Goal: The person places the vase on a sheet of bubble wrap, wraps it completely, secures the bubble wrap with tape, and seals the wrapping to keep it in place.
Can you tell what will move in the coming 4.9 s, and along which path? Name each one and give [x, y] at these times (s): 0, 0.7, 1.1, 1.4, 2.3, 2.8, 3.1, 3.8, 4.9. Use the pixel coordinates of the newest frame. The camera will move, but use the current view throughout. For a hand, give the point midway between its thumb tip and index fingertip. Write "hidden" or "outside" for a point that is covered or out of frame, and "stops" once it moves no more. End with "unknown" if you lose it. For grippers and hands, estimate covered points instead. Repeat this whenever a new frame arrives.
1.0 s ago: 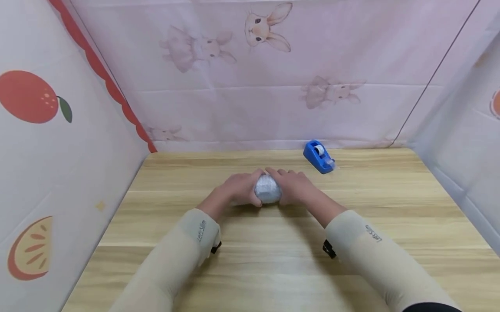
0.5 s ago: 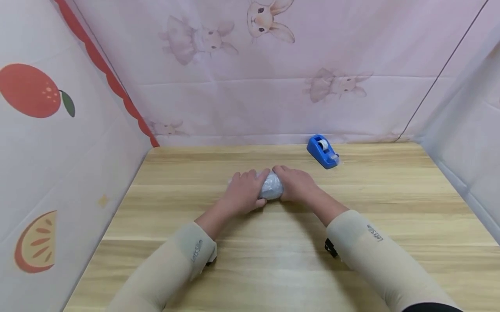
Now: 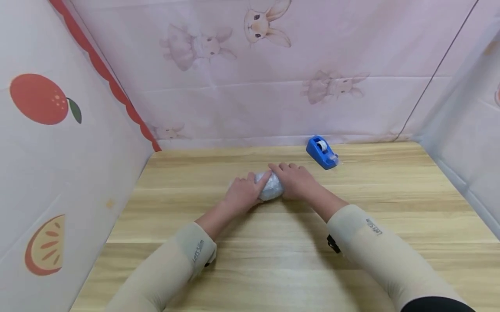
bubble-wrapped vase: [270, 186] [269, 186] [272, 184] [274, 182] [272, 183] [270, 179] [270, 179] [264, 195] [267, 194]
left hand: [264, 186] [264, 185] [267, 184] [269, 184] [271, 186] [268, 179] [269, 180] [253, 189] [261, 200]
right hand: [272, 180] [273, 183] [275, 179] [297, 164] [298, 155] [297, 160] [281, 167] [271, 169] [273, 169]

